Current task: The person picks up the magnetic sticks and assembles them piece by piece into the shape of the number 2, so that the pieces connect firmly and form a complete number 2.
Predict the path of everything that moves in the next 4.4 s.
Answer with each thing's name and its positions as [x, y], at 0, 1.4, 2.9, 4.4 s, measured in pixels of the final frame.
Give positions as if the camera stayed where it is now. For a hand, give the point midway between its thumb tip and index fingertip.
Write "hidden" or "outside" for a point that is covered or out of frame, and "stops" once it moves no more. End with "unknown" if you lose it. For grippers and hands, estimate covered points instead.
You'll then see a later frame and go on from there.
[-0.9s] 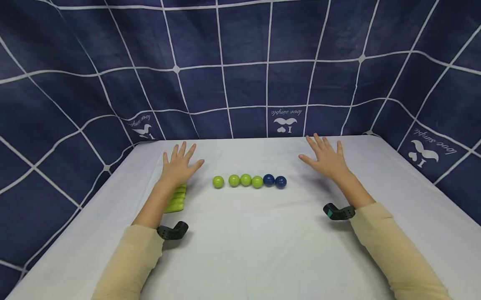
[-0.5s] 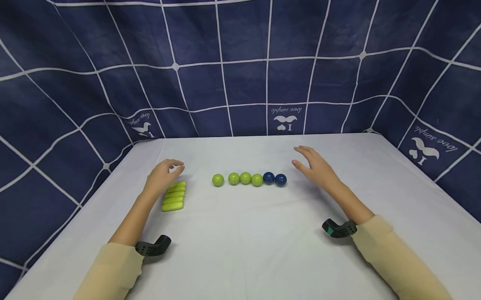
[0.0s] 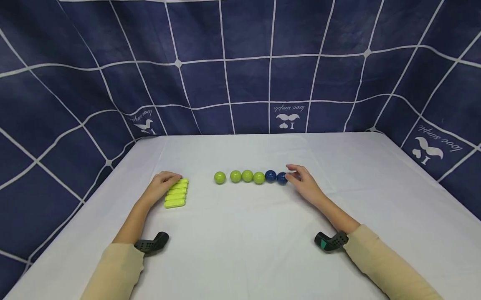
green magnetic ball: [219, 178] [219, 178] [219, 178] [238, 190]
dark blue magnetic ball: [282, 178] [283, 177] [272, 188] [271, 190]
lime green magnetic stick: [181, 181] [238, 176] [256, 190] [255, 192]
left hand: [174, 178] [238, 176] [256, 191] [240, 191]
right hand: [284, 172] [280, 178] [264, 190] [264, 191]

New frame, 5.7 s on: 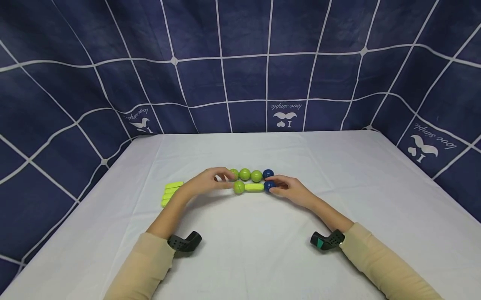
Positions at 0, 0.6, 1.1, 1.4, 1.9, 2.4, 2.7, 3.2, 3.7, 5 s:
lime green magnetic stick: [174, 184] [178, 184] [202, 167] [245, 192] [264, 204] [268, 203] [268, 203] [268, 201] stops
left hand: [229, 184] [174, 186] [200, 166] [243, 189] [264, 203] [267, 202] [267, 200] [267, 197] [269, 199] [232, 171]

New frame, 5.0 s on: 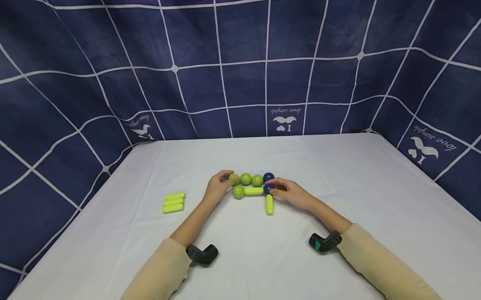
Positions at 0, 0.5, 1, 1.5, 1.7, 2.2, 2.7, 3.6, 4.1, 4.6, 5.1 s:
green magnetic ball: [234, 179] [245, 182] [257, 213] [268, 217] [270, 216] stops
lime green magnetic stick: [175, 196] [175, 196] [175, 196] [175, 196] [175, 196] [175, 196] [175, 196] [202, 176] [252, 206] [253, 217] [257, 220]
left hand: [233, 175] [246, 181] [258, 214] [266, 221] [269, 220] [250, 198] [181, 188] [202, 178] [251, 208] [256, 221] [258, 216]

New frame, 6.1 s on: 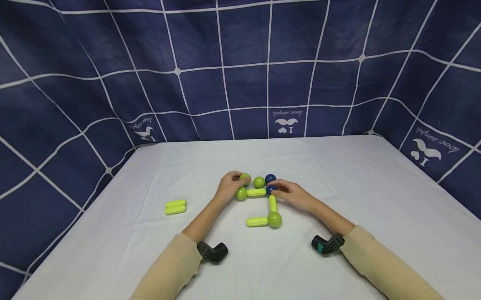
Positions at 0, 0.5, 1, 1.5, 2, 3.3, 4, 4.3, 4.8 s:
green magnetic ball: [274, 220] [274, 220] [274, 220] [274, 218] [273, 214] [273, 208] stops
green magnetic ball: [245, 179] [241, 183] [239, 216] [239, 216] [239, 217] [240, 213] stops
lime green magnetic stick: [257, 222] [257, 222] [257, 222] [257, 220] [257, 216] [256, 211] stops
lime green magnetic stick: [176, 203] [176, 203] [176, 203] [176, 203] [176, 203] [180, 203] [208, 202] [228, 226] [238, 231]
left hand: [244, 177] [241, 183] [242, 218] [241, 218] [241, 219] [177, 205] [209, 198] [229, 217] [236, 215]
right hand: [268, 190] [267, 189] [267, 189] [261, 224] [263, 222] [263, 216] stops

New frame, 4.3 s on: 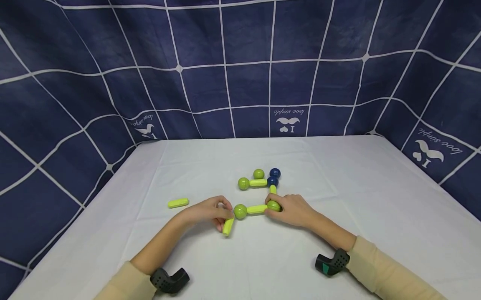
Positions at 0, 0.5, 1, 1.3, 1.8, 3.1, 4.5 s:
dark blue magnetic ball: [275, 172] [275, 172] [275, 172] [275, 172] [275, 172] [253, 238] [242, 244]
lime green magnetic stick: [228, 225] [239, 230] stops
left hand: [229, 216] [236, 214] [244, 217] [245, 216] [245, 216] [245, 213] [247, 211]
right hand: [264, 212] [264, 212] [264, 212] [262, 211] [278, 170] [248, 242] [269, 195]

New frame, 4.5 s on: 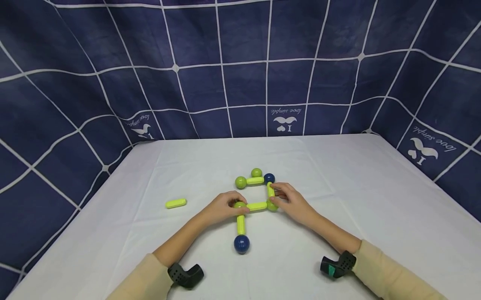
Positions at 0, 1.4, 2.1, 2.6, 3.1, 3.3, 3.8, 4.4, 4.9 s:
green magnetic ball: [256, 173] [256, 173] [256, 173] [256, 173] [256, 173] [256, 173] [256, 173] [251, 169] [266, 183]
lime green magnetic stick: [176, 203] [195, 199] [257, 226] [263, 238] stops
left hand: [246, 210] [187, 205] [250, 235] [254, 248] stops
right hand: [267, 194] [266, 199] [265, 200] [264, 199] [265, 202] [265, 202] [260, 174] [247, 166] [262, 181]

